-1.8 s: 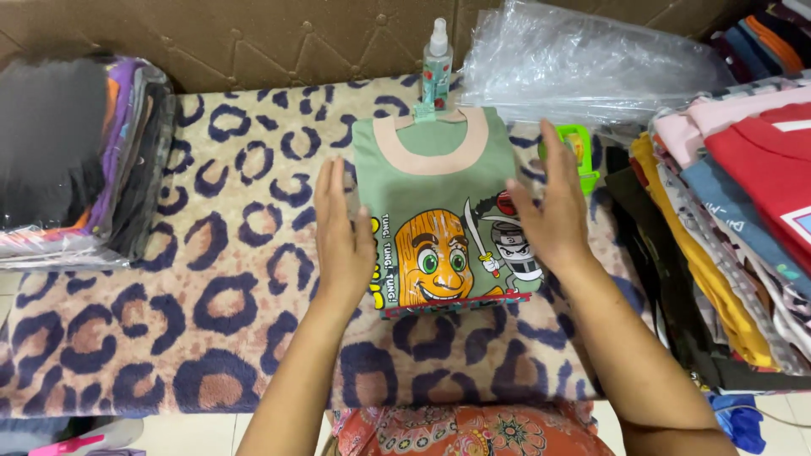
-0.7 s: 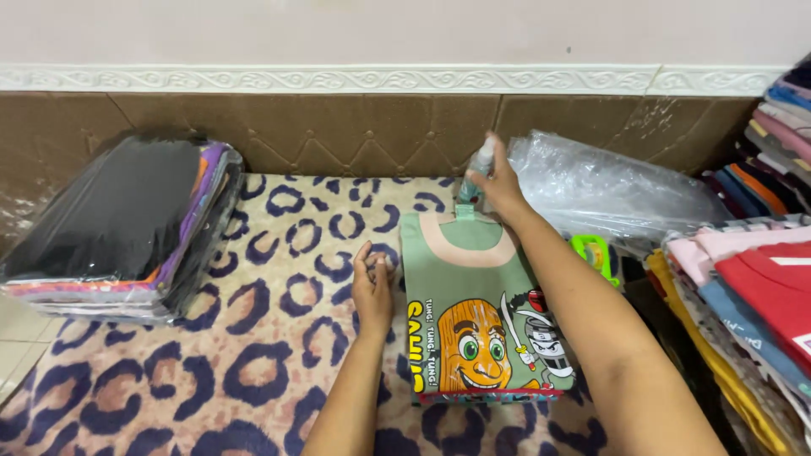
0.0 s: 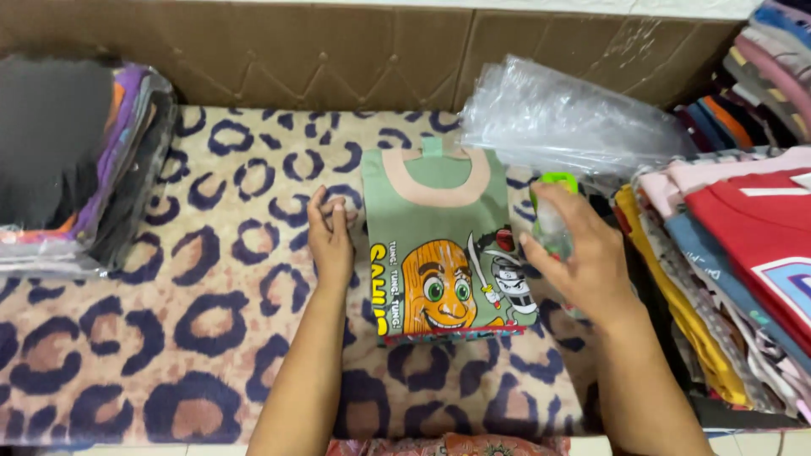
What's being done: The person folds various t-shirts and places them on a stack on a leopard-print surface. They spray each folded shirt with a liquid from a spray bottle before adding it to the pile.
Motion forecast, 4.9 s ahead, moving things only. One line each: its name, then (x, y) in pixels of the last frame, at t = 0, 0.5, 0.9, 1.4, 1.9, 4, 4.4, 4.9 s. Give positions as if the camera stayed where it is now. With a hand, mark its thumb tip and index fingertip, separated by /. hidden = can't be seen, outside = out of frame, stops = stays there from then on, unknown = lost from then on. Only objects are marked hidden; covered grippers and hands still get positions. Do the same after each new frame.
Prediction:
small clear spray bottle: (555, 241) (555, 267) (552, 265) (558, 263) (496, 97) (447, 103) stops
left hand: (336, 208)/(323, 189) (335, 210)/(320, 191) (334, 209)/(319, 190) (333, 210)/(319, 191) (333, 207)/(320, 190) (292, 246)/(296, 220) outside outside
right hand: (519, 241)/(537, 185) (534, 263)/(537, 226) (532, 263)/(536, 228) (531, 256)/(550, 207) (483, 96)/(515, 42) (662, 285)/(644, 286) (576, 319)/(575, 299) (587, 313)/(576, 304)

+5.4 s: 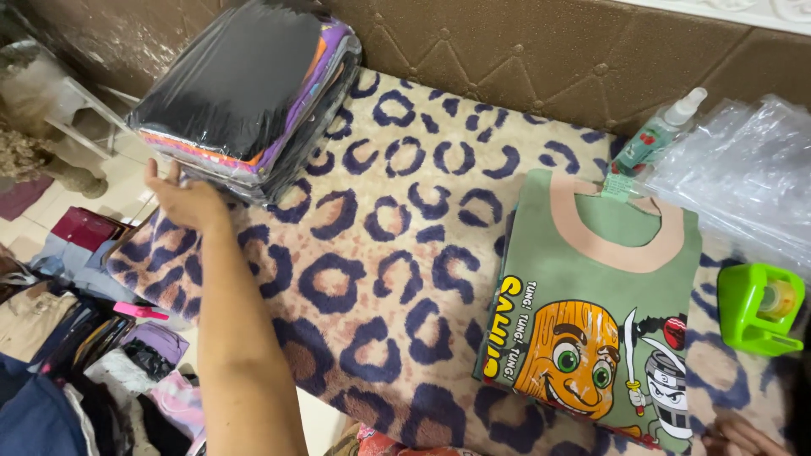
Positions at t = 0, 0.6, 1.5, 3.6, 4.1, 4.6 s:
red t-shirt with letter R: outside outside outside hidden outside (612, 311)
left hand: (187, 189)/(147, 159) (187, 195)/(130, 176) (695, 329)/(749, 277) unknown
right hand: (726, 430)/(714, 410) (724, 439)/(719, 415) outside unknown

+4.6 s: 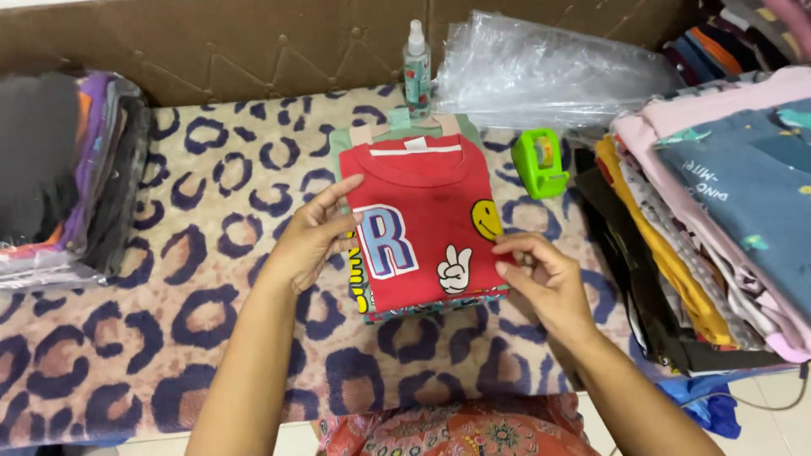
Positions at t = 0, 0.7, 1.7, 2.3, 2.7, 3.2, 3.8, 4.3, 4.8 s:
small clear spray bottle: (417, 70) (417, 70) (417, 70) (417, 70) (410, 72) (486, 64) (516, 238) (524, 236) (444, 62)
left hand: (368, 221)/(363, 177) (372, 221)/(359, 176) (381, 205)/(334, 141) (317, 180)/(300, 169) (292, 184)/(279, 172) (286, 191)/(274, 177) (281, 198)/(270, 184) stops
right hand: (495, 267)/(494, 251) (487, 275)/(488, 259) (476, 221)/(477, 180) (441, 151)/(464, 99) (393, 79)/(416, 21) (502, 41)/outside (487, 238)/(490, 203) (496, 225)/(505, 179) (431, 65)/outside

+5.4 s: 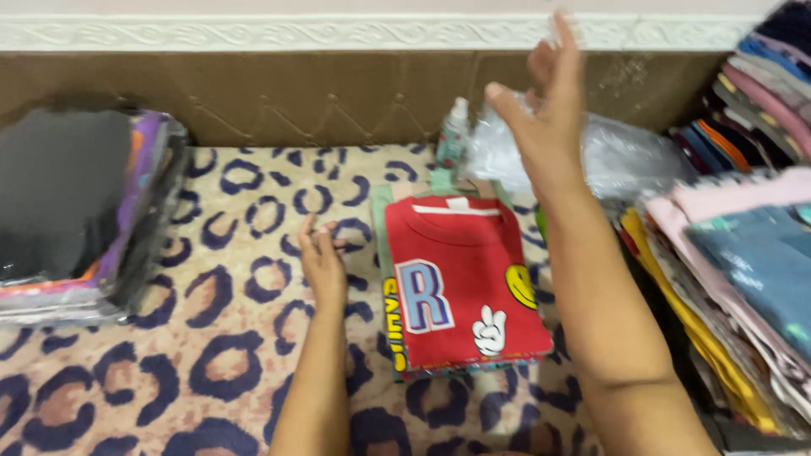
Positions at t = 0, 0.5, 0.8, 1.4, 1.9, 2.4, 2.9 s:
blue dinosaur-print t-shirt: (767, 272) (767, 272) (767, 272) outside outside outside outside
left hand: (323, 231)/(313, 215) (414, 235)/(415, 216) (743, 275)/(766, 250) (778, 258)/(762, 244) (802, 210)/outside outside outside

